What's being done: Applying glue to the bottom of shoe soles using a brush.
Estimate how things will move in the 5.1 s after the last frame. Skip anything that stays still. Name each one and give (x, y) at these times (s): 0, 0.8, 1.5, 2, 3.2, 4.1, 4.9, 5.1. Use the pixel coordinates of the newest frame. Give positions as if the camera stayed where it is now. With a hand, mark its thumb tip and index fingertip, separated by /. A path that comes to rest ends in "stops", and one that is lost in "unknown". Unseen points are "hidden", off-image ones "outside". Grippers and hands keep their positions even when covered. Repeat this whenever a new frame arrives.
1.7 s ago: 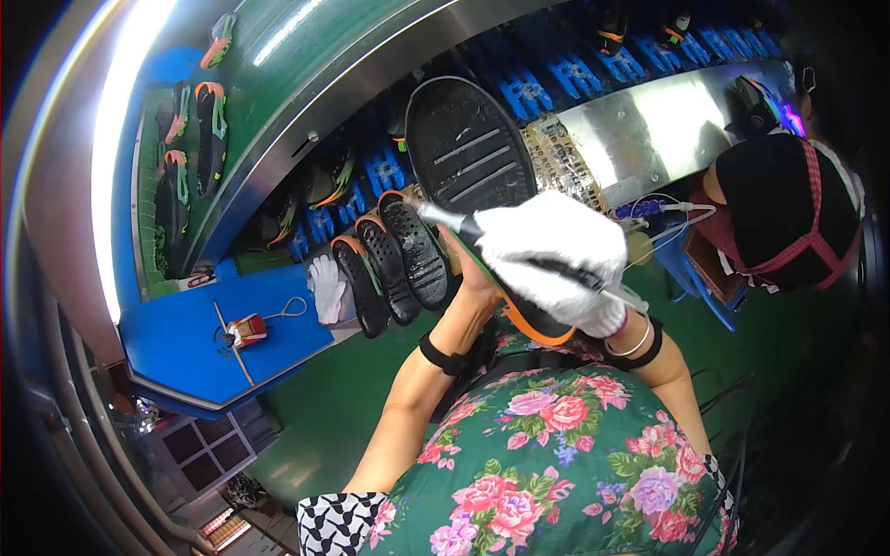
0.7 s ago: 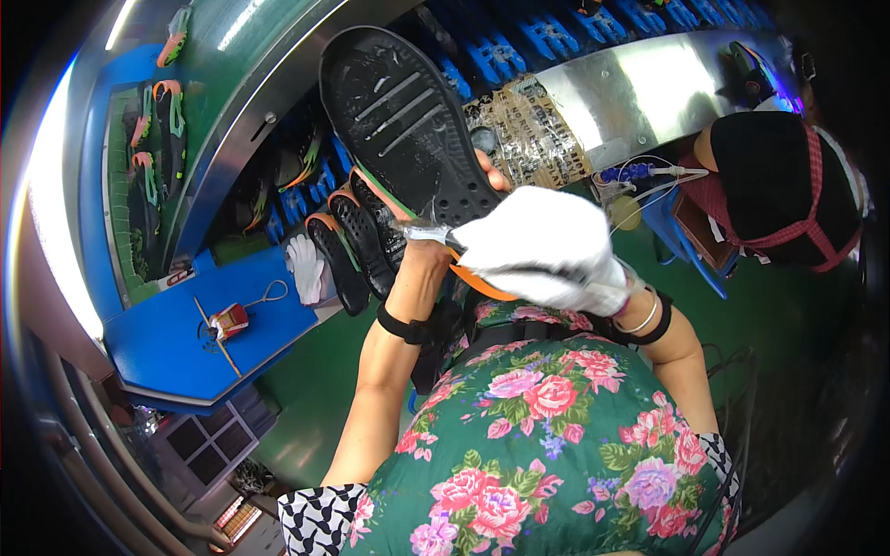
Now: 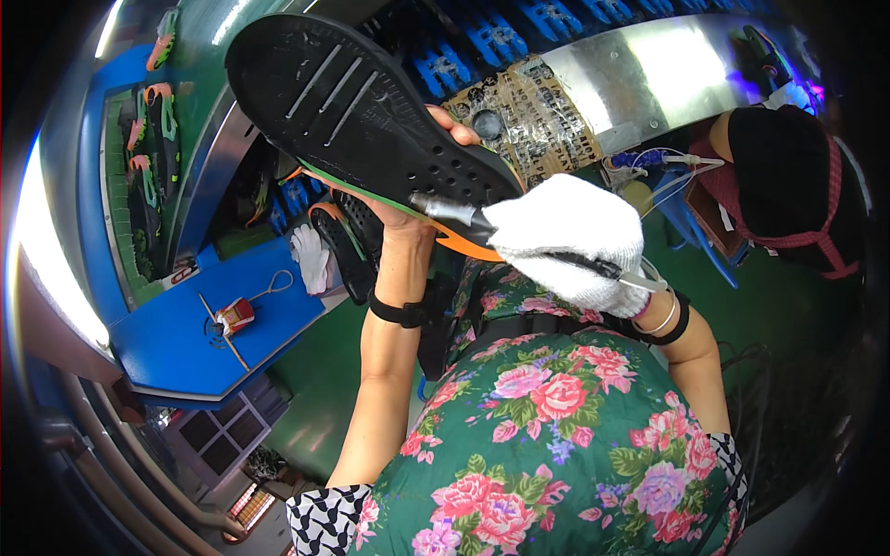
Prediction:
black shoe sole with orange and green trim: (373, 132) (352, 121) (342, 110) (361, 103) (356, 124) (436, 124) (498, 149) (500, 149)
glue brush with black handle and feed tube: (477, 220) (488, 224) (501, 219) (499, 223) (487, 258) (500, 237) (478, 280) (483, 250)
left hand: (321, 165)/(432, 115) (316, 151)/(419, 106) (313, 137)/(411, 84) (303, 159)/(424, 76) (325, 151)/(422, 98) (334, 134)/(468, 96) (435, 92)/(505, 124) (452, 87)/(507, 125)
right hand: (511, 253)/(503, 235) (517, 260)/(509, 250) (533, 257)/(522, 236) (526, 279)/(502, 267) (522, 302)/(508, 298) (523, 279)/(508, 269) (511, 305)/(495, 304) (513, 290)/(492, 289)

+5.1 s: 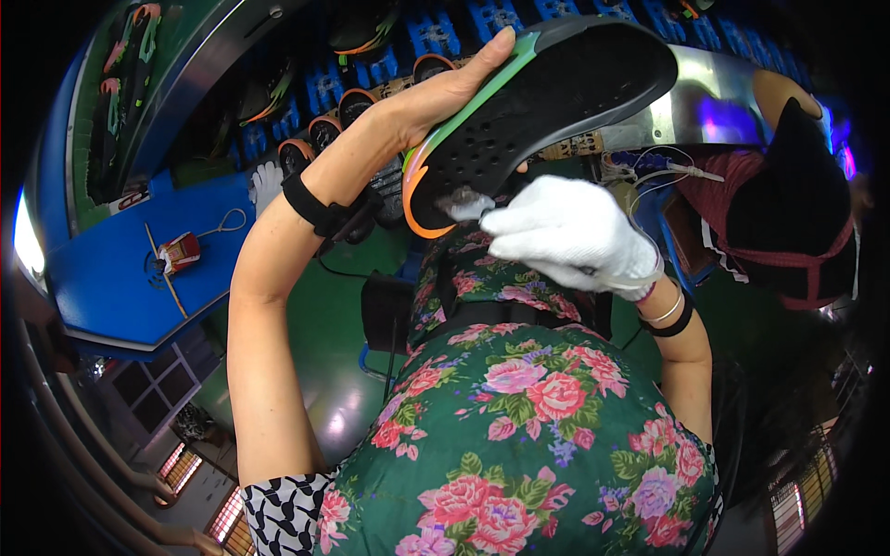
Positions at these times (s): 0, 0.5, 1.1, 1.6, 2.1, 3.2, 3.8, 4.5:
black shoe sole with orange and green trim: (526, 111) (491, 114) (500, 100) (479, 117) (478, 103) (420, 48) (406, 56) (464, 64)
glue brush with black handle and feed tube: (496, 207) (557, 112) (566, 134) (517, 57) (482, 73) (470, 182) (481, 218) (482, 250)
left hand: (501, 34)/(534, 91) (464, 91)/(519, 111) (401, 110)/(501, 116) (414, 128)/(522, 116) (432, 128)/(512, 120) (367, 66)/(511, 24) (341, 74)/(487, 16) (345, 59)/(520, 44)
right hand: (520, 258)/(503, 252) (578, 147)/(579, 127) (579, 182)/(588, 165) (554, 150)/(533, 100) (506, 173)/(482, 114) (506, 223)/(498, 199) (516, 255)/(508, 241) (521, 286)/(508, 272)

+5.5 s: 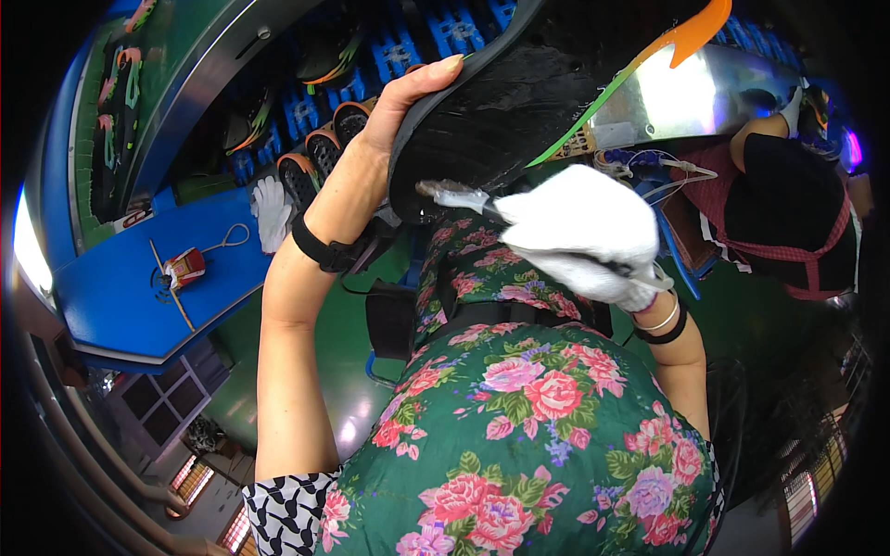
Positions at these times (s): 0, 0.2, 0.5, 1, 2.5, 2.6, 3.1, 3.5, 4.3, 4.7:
black shoe sole with orange and green trim: (535, 83) (511, 79) (481, 91) (379, 89) (169, 6) stops
black shoe sole with orange and green trim: hidden hidden hidden hidden outside outside (518, 170) (523, 170) (504, 145) (501, 139)
glue brush with black handle and feed tube: (492, 207) (485, 221) (510, 167) (529, 157) (570, 180) (576, 173) (560, 157) (565, 147) (543, 119) (539, 49)
left hand: (440, 59)/(488, 69) (430, 51)/(485, 61) (412, 76)/(489, 79) (294, 151)/(425, 95) (290, 31)/(267, 16) (347, 73)/(289, 24) (506, 195)/(543, 164) (446, 133)/(561, 162) (405, 135)/(545, 128) (412, 142)/(525, 114)
right hand: (515, 250)/(513, 238) (518, 248)/(515, 234) (539, 190)/(538, 178) (557, 187)/(561, 173) (598, 190)/(590, 171) (603, 184)/(596, 162) (597, 175)/(584, 148) (590, 169)/(588, 132) (571, 153)/(581, 122) (553, 132)/(544, 97)

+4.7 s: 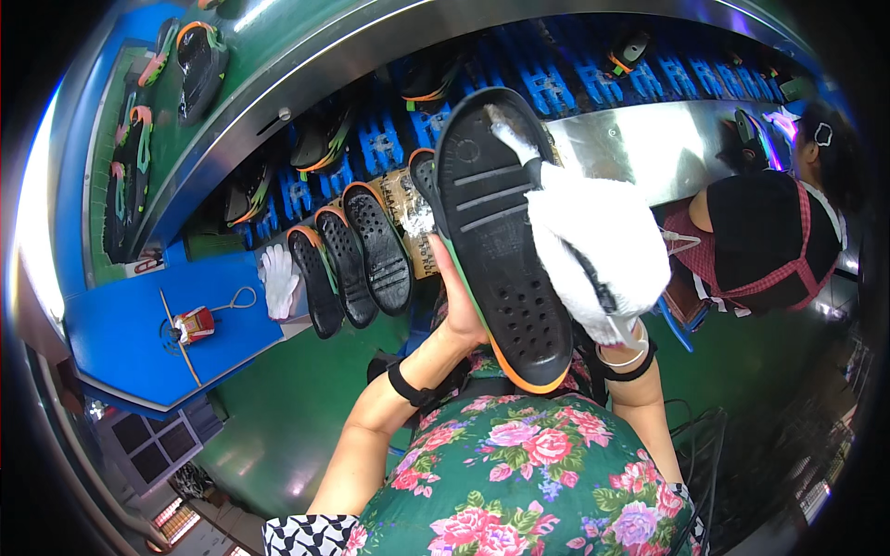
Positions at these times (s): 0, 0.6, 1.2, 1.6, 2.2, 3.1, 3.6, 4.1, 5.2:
black shoe sole with orange and green trim: (501, 236) (471, 228) (479, 207) (470, 209) (440, 211) (475, 220) (453, 212) (467, 197) (449, 184)
glue brush with black handle and feed tube: (534, 167) (473, 235) (517, 210) (488, 243) (493, 248) (491, 247) (515, 244) (500, 289) (527, 288)
left hand: (424, 239)/(521, 212) (413, 238)/(478, 216) (427, 223)/(502, 196) (414, 230)/(493, 221) (386, 234)/(499, 221) (440, 233)/(504, 223) (407, 223)/(500, 214) (461, 234)/(521, 228) (392, 207)/(499, 188)
right hand: (544, 238)/(537, 213) (499, 288)/(489, 267) (534, 275)/(537, 253) (499, 294)/(490, 280) (511, 304)/(504, 280) (516, 278)/(520, 262) (532, 294)/(527, 273) (518, 325)/(516, 311) (548, 309)/(552, 295)

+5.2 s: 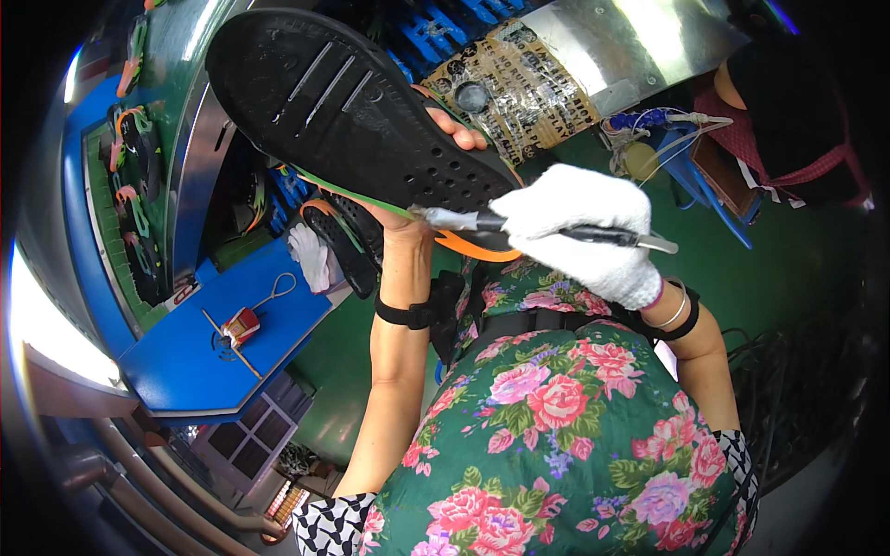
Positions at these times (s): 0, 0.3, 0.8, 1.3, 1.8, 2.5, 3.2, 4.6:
black shoe sole with orange and green trim: (364, 135) (357, 132) (349, 125) (335, 122) (346, 115) (341, 115) (355, 103) (369, 90)
glue brush with black handle and feed tube: (485, 222) (483, 231) (504, 220) (502, 224) (508, 218) (507, 241) (515, 223) (533, 221)
left hand: (314, 184)/(429, 113) (304, 186)/(409, 98) (311, 164)/(412, 102) (290, 211)/(419, 103) (322, 148)/(422, 100) (291, 190)/(419, 96) (321, 153)/(436, 90) (334, 135)/(443, 76)
right hand: (521, 241)/(518, 225) (519, 252)/(515, 239) (536, 248)/(535, 236) (536, 249)/(530, 236) (543, 245)/(542, 235) (542, 280)/(527, 270) (546, 257)/(536, 242) (562, 252)/(557, 236)

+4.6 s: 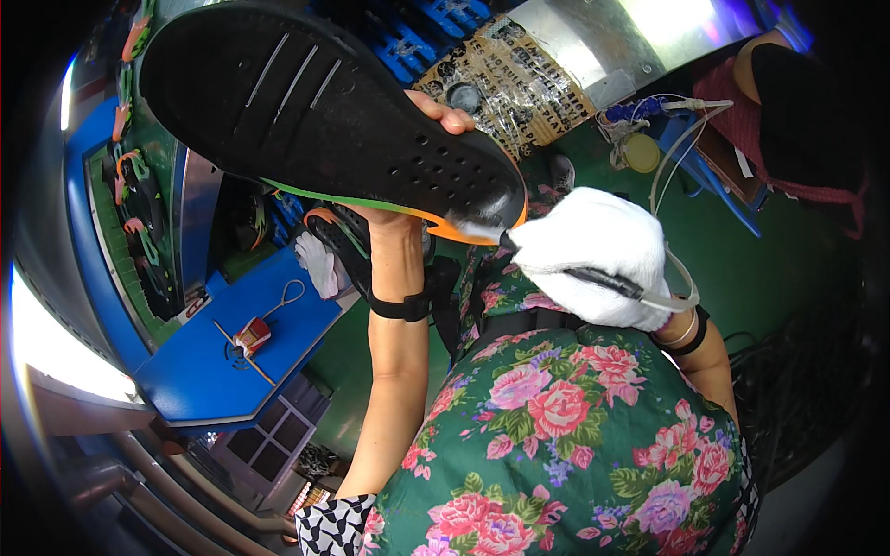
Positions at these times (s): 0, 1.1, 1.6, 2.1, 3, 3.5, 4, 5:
black shoe sole with orange and green trim: (334, 122) (357, 120) (407, 113) (470, 115) (472, 142) (448, 144) (458, 133) (409, 124)
glue brush with black handle and feed tube: (506, 240) (512, 267) (508, 229) (492, 289) (490, 130) (476, 166) (430, 127) (394, 170)
left hand: (306, 169)/(405, 99) (304, 172)/(417, 99) (297, 138)/(457, 82) (349, 89)/(465, 77) (433, 123)/(495, 117) (368, 175)/(438, 131) (399, 165)/(473, 118) (380, 159)/(478, 100)
right hand: (537, 268)/(529, 255) (545, 274)/(540, 260) (541, 271)/(526, 263) (542, 316)/(517, 308) (530, 151)/(514, 128) (523, 198)/(505, 182) (498, 190)/(450, 172) (452, 228)/(404, 213)

